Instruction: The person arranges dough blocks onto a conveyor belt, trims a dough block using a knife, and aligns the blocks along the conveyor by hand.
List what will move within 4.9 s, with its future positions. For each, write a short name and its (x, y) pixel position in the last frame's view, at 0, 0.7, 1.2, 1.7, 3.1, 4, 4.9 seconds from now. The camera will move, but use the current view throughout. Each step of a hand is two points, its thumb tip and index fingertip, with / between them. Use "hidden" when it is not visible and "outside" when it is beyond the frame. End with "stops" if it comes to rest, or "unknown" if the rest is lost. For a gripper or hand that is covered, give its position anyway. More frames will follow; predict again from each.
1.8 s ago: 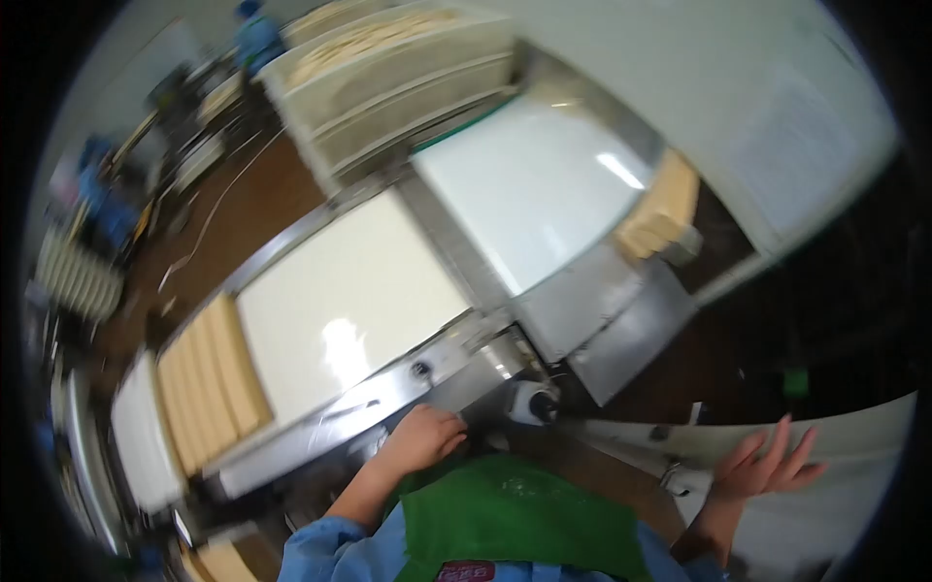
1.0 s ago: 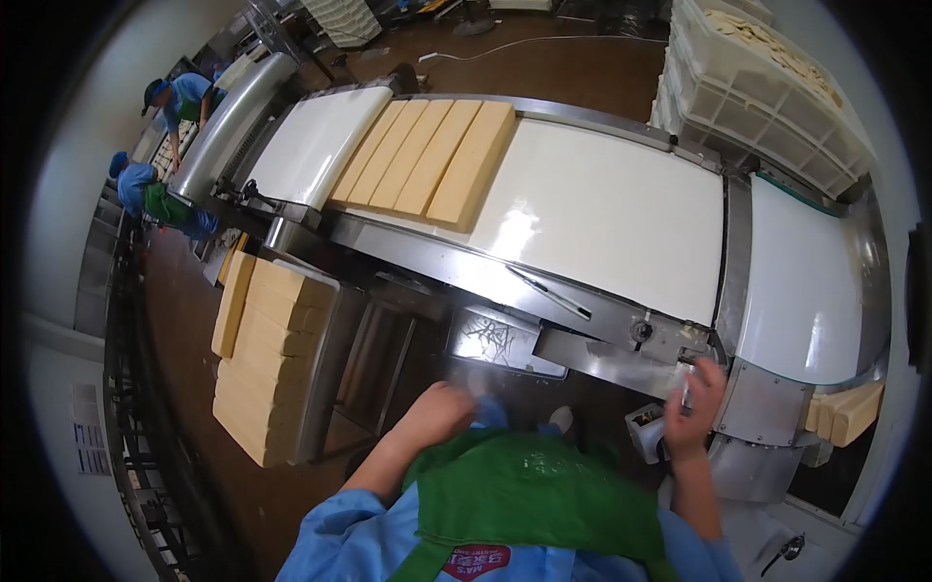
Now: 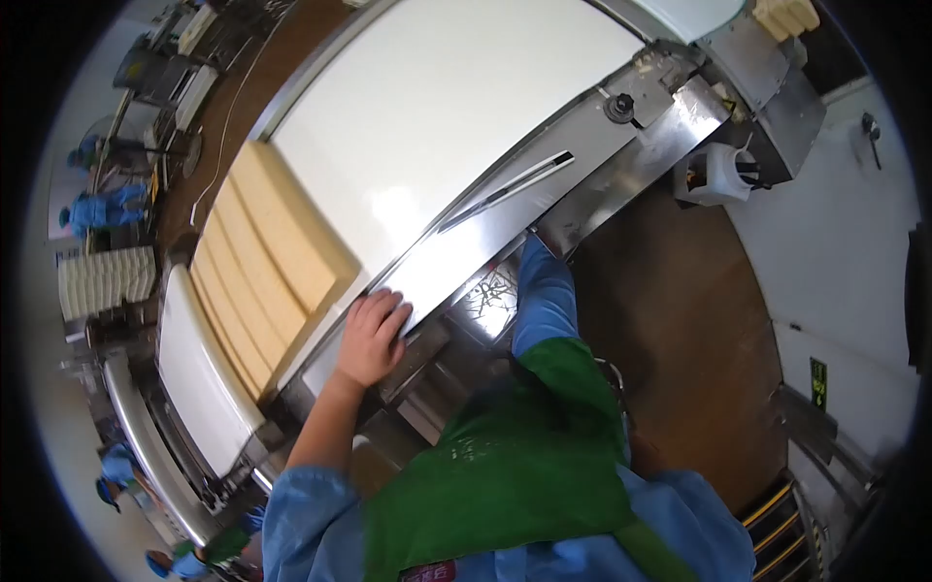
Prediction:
long pale dough block: (320, 569) (320, 569) (320, 569) (320, 569) (320, 551) (245, 249) (247, 306)
left hand: (399, 332)/(409, 303) (396, 339)/(404, 315) (401, 339)/(407, 311) (411, 360)/(404, 342) (345, 543)/(339, 554) (330, 483)/(311, 448) (400, 541)/(396, 542)
right hand: (615, 419)/(623, 410) (604, 341)/(613, 322) (626, 337)/(626, 323) (598, 272)/(589, 261) (455, 406)/(438, 395) (277, 331)/(283, 282) (282, 417)/(260, 418)

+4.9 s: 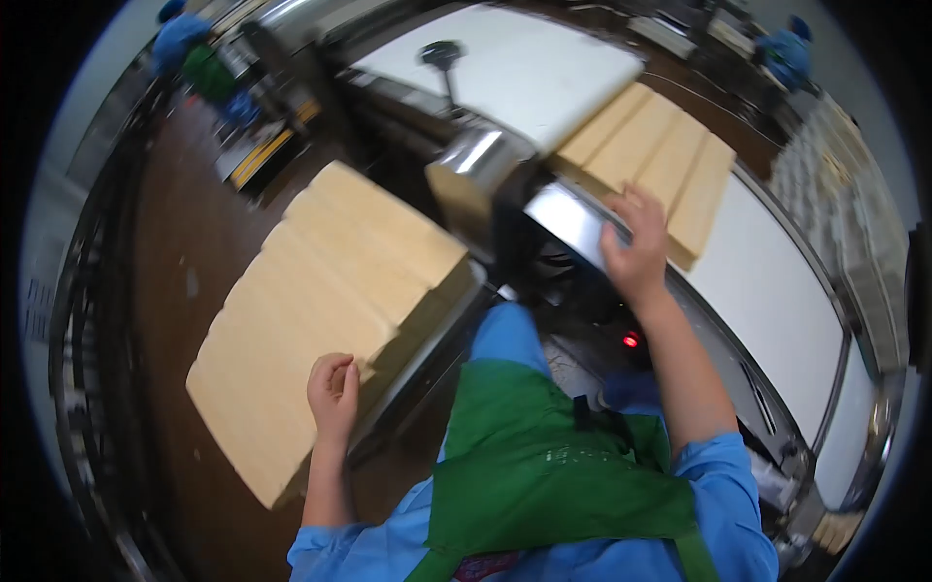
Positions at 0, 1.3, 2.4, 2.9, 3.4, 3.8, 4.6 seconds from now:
long pale dough block: (699, 201) (680, 178) stops
row of five dough blocks: (277, 364) (261, 389) (313, 463) (588, 245) (773, 289) (768, 288) (720, 231)
left hand: (352, 365)/(349, 359) (249, 468)/(232, 455) (286, 550)/(293, 512) (356, 418)/(373, 298) (726, 287)/(748, 237) (724, 332)/(749, 289) (706, 291)/(726, 261)
right hand: (608, 227)/(613, 199) (336, 404)/(335, 354) (397, 452)/(372, 417) (719, 436)/(720, 368) (826, 349)/(826, 338) (790, 362)/(810, 339) (741, 335)/(773, 302)

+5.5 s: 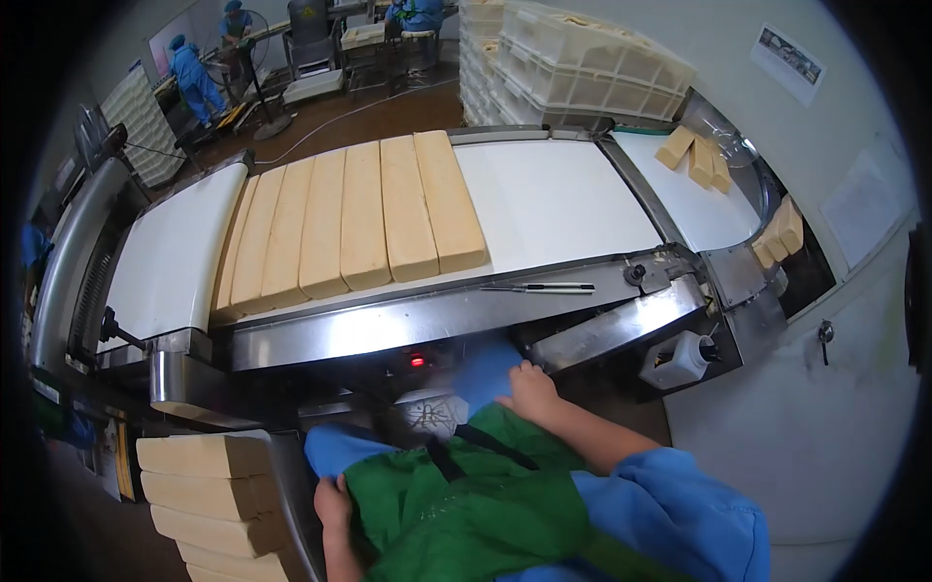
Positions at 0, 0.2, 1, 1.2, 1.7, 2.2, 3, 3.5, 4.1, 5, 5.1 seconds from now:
left hand: (344, 476)/(335, 483) (372, 509)/(368, 513) (394, 542)/(390, 539) (388, 530)/(378, 528) unknown
right hand: (499, 398)/(515, 378) (500, 402)/(526, 386) (532, 427)/(539, 427) (523, 416)/(531, 412) unknown

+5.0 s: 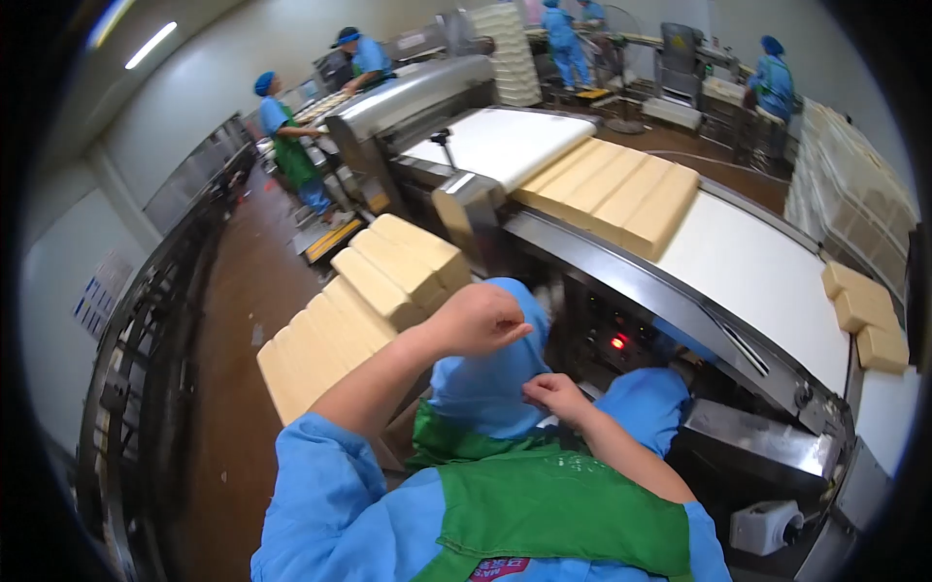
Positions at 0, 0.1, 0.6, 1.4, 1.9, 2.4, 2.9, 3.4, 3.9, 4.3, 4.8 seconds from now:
long pale dough block: (852, 285) (852, 285) (852, 285) (834, 278) (787, 248) (724, 221) (724, 221) (704, 220) (653, 196) (646, 201) (641, 200)
long pale dough block: (866, 311) (866, 311) (866, 311) (866, 311) (866, 311) (818, 273) (784, 252) (734, 247) (680, 220) (663, 218) (663, 218)
long pale dough block: (881, 349) (881, 349) (881, 349) (881, 349) (881, 349) (881, 349) (859, 339) (755, 245) (709, 224) (693, 230) (693, 230)
thin metal knife: (735, 340) (735, 340) (735, 340) (735, 340) (735, 340) (735, 340) (735, 340) (735, 340) (735, 340) (735, 340) (771, 355)
left hand: (527, 331)/(509, 330) (564, 321)/(547, 318) (688, 256)/(682, 252) (692, 255)/(693, 250) (677, 251)/(675, 246) (680, 257)/(689, 236) (682, 261)/(691, 239) (664, 251)/(675, 225) (635, 242)/(645, 214) (641, 243)/(649, 220) (646, 242)/(652, 223)
right hand: (523, 387)/(522, 397) (531, 389)/(531, 396) (746, 275)/(749, 275) (827, 334)/(838, 324) (814, 317)/(817, 320) (828, 342)/(845, 347) (869, 377)/(868, 386) (746, 283)/(761, 264) (672, 259)/(697, 233) (711, 294)/(723, 284) (769, 364)/(773, 355)

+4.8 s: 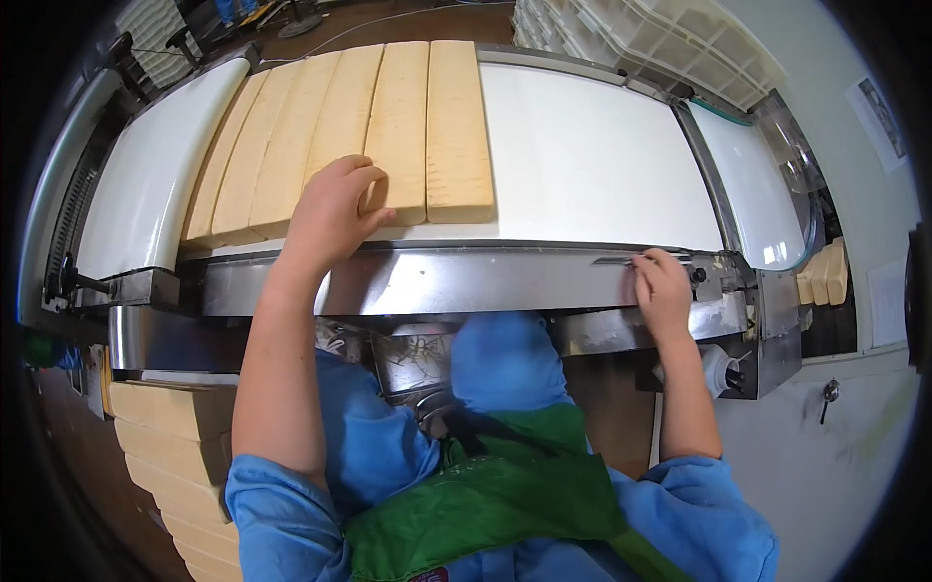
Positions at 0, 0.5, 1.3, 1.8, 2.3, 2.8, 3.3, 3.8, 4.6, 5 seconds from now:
long pale dough block: (341, 134) (245, 160) stops
long pale dough block: (172, 477) (177, 481) (182, 484) (181, 504) (255, 248) (515, 133) (437, 124) (339, 153) stops
long pale dough block: (163, 442) (163, 442) (163, 442) (163, 442) (163, 442) (163, 442) (171, 454) (145, 468) (516, 128) (460, 125)
thin metal knife: (641, 262) (670, 263) stops
left hand: (382, 211)/(378, 174) (404, 212)/(402, 183) (176, 461)/(164, 464) (176, 523)/(169, 506) (264, 490)/(167, 386) (178, 430)/(168, 425) (176, 439)/(155, 438) (182, 516)/(151, 485) (184, 389)/(180, 384) (192, 402)/(185, 405)
right hand: (642, 271)/(641, 259) (586, 245)/(595, 230) (553, 253)/(552, 234) (412, 374)/(398, 364) (361, 453)/(364, 282) (522, 192)/(534, 149) (445, 192)/(454, 155) (327, 455)/(289, 407) (513, 190)/(526, 146) (478, 200)/(486, 156)

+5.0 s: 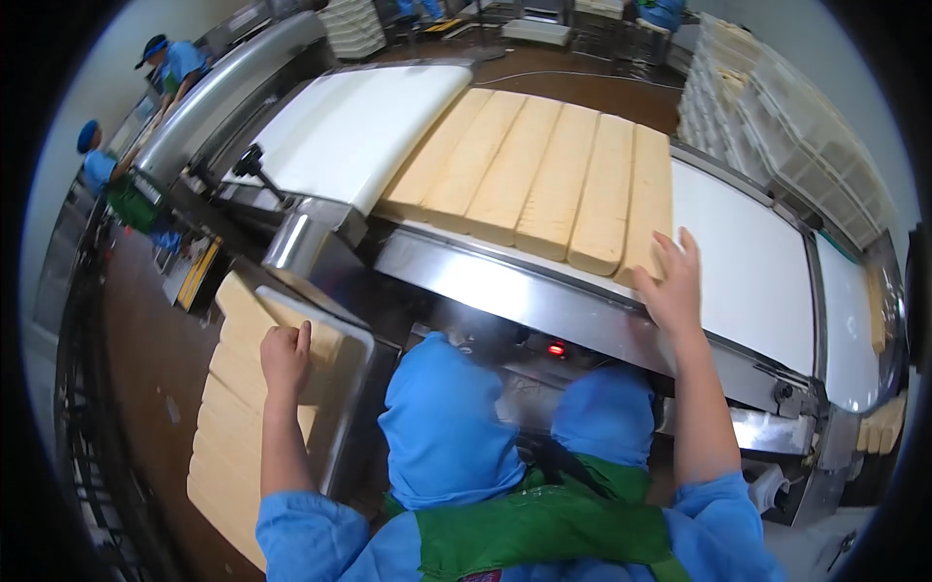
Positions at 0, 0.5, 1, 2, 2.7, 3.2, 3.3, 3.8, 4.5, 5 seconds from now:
long pale dough block: (648, 204) (598, 209) stops
long pale dough block: (269, 320) (251, 370) (504, 256) (636, 217) stops
long pale dough block: (224, 521) (224, 521) (224, 521) (226, 519) (214, 534) (312, 350) (552, 220) (704, 231) (673, 233) (673, 233)
long pale dough block: (226, 495) (226, 495) (226, 495) (226, 495) (226, 495) (226, 495) (226, 495) (226, 495) (243, 512) (198, 447)
left hand: (307, 334)/(297, 332) (238, 393)/(242, 369) (480, 446)/(434, 304) (241, 508)/(225, 517) (221, 546)/(217, 533) (368, 484)/(353, 350) (469, 474)/(450, 346) (292, 415)/(287, 405) (244, 510)/(228, 510) (211, 505)/(228, 455)
right hand: (642, 269)/(658, 236) (558, 360)/(558, 329) (544, 442)/(586, 296) (616, 277)/(624, 245) (500, 378)/(489, 352) (427, 507)/(465, 376) (561, 428)/(626, 315) (690, 284)/(705, 252) (582, 325)/(588, 287) (418, 502)/(391, 437)

